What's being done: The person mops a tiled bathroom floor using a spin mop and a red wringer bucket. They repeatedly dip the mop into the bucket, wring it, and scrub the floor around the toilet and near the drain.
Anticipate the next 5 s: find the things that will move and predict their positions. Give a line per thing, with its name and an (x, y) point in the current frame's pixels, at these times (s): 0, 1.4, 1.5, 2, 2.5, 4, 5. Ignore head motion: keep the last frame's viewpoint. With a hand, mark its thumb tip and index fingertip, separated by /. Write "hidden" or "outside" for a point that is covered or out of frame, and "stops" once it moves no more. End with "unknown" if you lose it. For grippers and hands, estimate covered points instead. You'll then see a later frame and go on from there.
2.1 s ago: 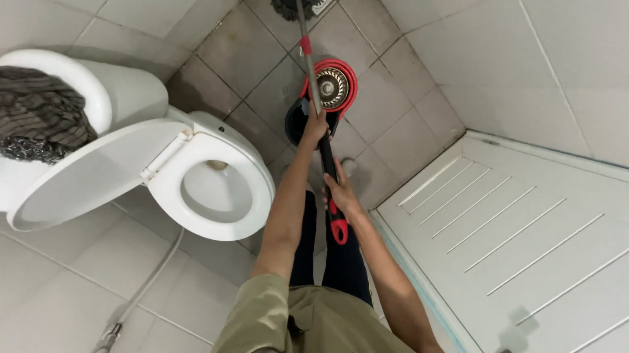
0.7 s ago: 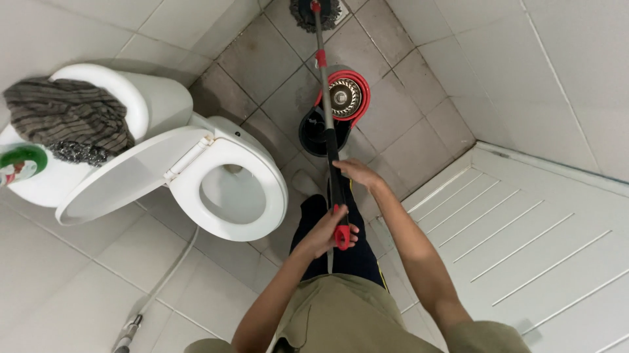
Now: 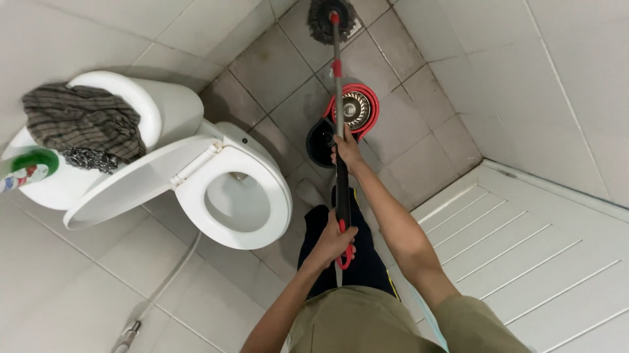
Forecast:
spin mop with red and black handle: (340, 116) (319, 114) (308, 136) (325, 95) (296, 149) (321, 92) (338, 64)
left hand: (356, 227)/(343, 213) (322, 218)/(306, 198) (306, 245)/(292, 223) (330, 193)/(315, 175) (292, 255)/(279, 235) (337, 193)/(323, 177) (336, 164)/(324, 144)
right hand: (336, 136)/(347, 127) (313, 141)/(326, 126) (303, 163)/(316, 149) (324, 119)/(335, 105) (292, 174)/(305, 161) (321, 117)/(330, 106) (334, 93)/(343, 84)

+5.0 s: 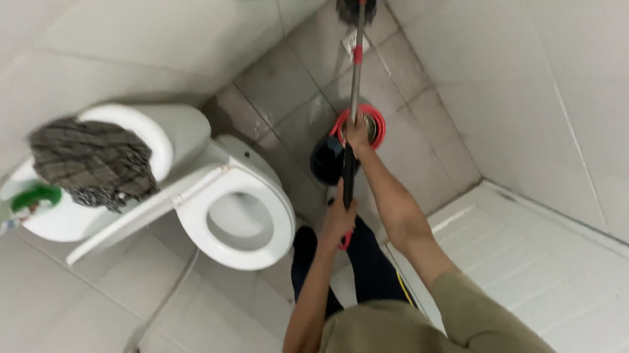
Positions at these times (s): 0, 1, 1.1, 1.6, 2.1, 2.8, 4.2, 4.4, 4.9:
spin mop with red and black handle: (355, 98) (302, 181) (315, 163) (350, 105) (320, 166) (337, 144) (316, 182) (333, 151) (355, 108)
left hand: (352, 201)/(339, 179) (291, 292)/(280, 266) (303, 271)/(292, 247) (343, 207)/(332, 187) (307, 278)/(295, 254) (336, 248)/(322, 226) (308, 290)/(294, 265) (327, 254)/(315, 233) (351, 209)/(339, 190)
right hand: (347, 123)/(356, 113) (298, 200)/(310, 188) (309, 182)/(320, 172) (342, 128)/(353, 118) (309, 194)/(325, 178) (333, 165)/(340, 156) (309, 204)/(322, 191) (325, 175)/(336, 165) (343, 137)/(355, 124)

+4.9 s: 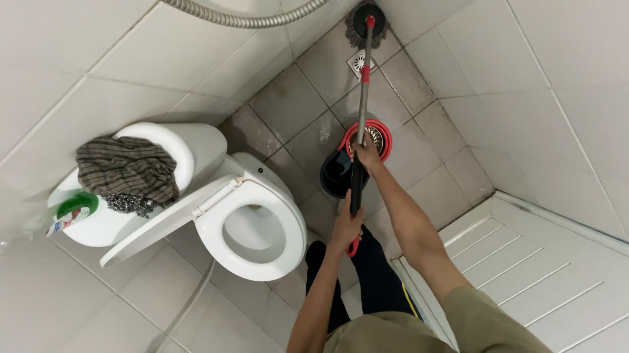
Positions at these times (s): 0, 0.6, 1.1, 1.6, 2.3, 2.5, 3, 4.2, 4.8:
spin mop with red and black handle: (363, 115) (318, 204) (343, 166) (363, 131) (355, 144) (339, 177) (330, 194) (339, 175) (346, 158)
left hand: (362, 210)/(350, 192) (306, 314)/(294, 291) (343, 266)/(330, 247) (370, 229)/(355, 210) (355, 243)/(343, 228) (334, 280)/(322, 260) (327, 301)/(314, 274) (337, 280)/(322, 259) (353, 251)/(338, 234)
right hand: (353, 143)/(364, 131) (305, 237)/(323, 221) (339, 193)/(347, 184) (359, 155)/(366, 148) (346, 175)/(357, 164) (329, 207)/(340, 193) (326, 217)/(336, 207) (328, 216)/(341, 198) (344, 190)/(352, 179)

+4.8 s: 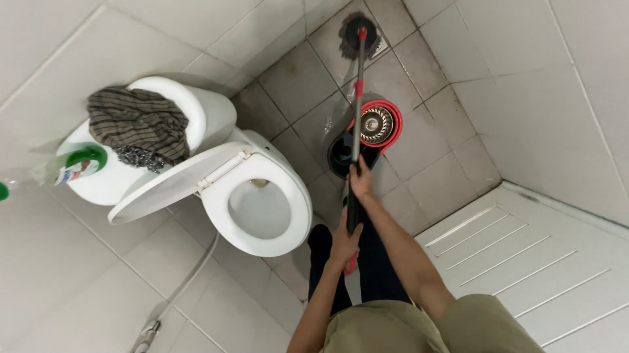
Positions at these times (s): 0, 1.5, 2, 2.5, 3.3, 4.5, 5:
spin mop with red and black handle: (357, 129) (321, 172) (335, 145) (336, 156) (320, 156) (359, 114) (316, 191)
left hand: (361, 220)/(345, 204) (315, 271)/(305, 247) (326, 242)/(318, 222) (336, 253)/(323, 232) (311, 255)/(302, 237) (352, 209)/(342, 192) (309, 296)/(296, 269)
right hand: (352, 164)/(360, 154) (319, 201)/(329, 190) (329, 179)/(341, 165) (339, 188)/(343, 180) (308, 193)/(321, 180) (349, 150)/(359, 139) (308, 220)/(322, 208)

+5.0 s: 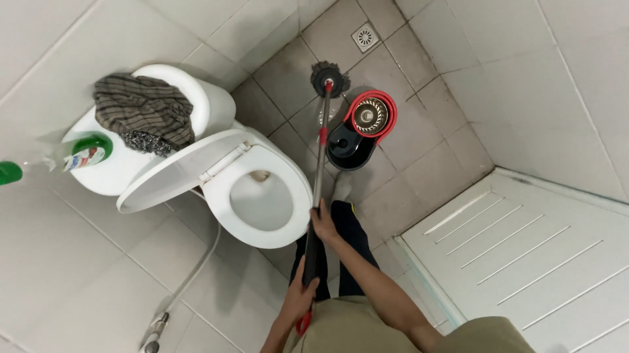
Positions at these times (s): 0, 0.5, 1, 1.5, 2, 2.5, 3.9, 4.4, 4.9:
spin mop with red and black handle: (318, 176) (358, 99) (348, 117) (318, 175) (360, 90) (336, 132) (353, 116) (306, 174) (333, 141)
left hand: (317, 276)/(303, 253) (363, 187)/(350, 168) (346, 208)/(334, 192) (313, 273)/(301, 249) (362, 172)/(348, 154) (333, 229)/(322, 214) (344, 211)/(333, 196) (317, 274)/(299, 257) (350, 240)/(332, 211)
right hand: (311, 206)/(323, 195) (353, 132)/(358, 124) (339, 156)/(348, 144) (312, 212)/(322, 199) (357, 120)/(363, 110) (330, 172)/(337, 159) (338, 158)/(349, 147) (302, 212)/(313, 194) (333, 169)/(337, 162)

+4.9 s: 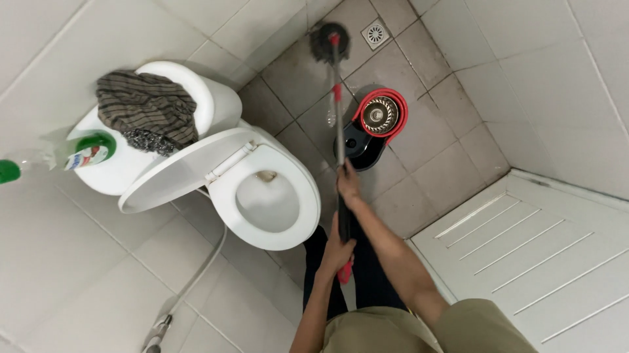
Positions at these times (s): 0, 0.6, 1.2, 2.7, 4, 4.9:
spin mop with red and black handle: (340, 135) (344, 149) (353, 158) (358, 159) (424, 227) (417, 258)
red and black wringer bucket: (371, 129) (371, 129) (371, 129) (371, 129) (371, 129) (353, 166)
left hand: (357, 239)/(338, 209) (348, 255)/(334, 227) (334, 265)/(327, 230) (336, 262)/(330, 231) (422, 221)/(405, 211) (422, 244)/(408, 229)
right hand: (340, 165)/(345, 159) (338, 184)/(348, 171) (342, 187)/(351, 180) (344, 187)/(351, 184) (439, 321)/(445, 295) (446, 332)/(448, 303)

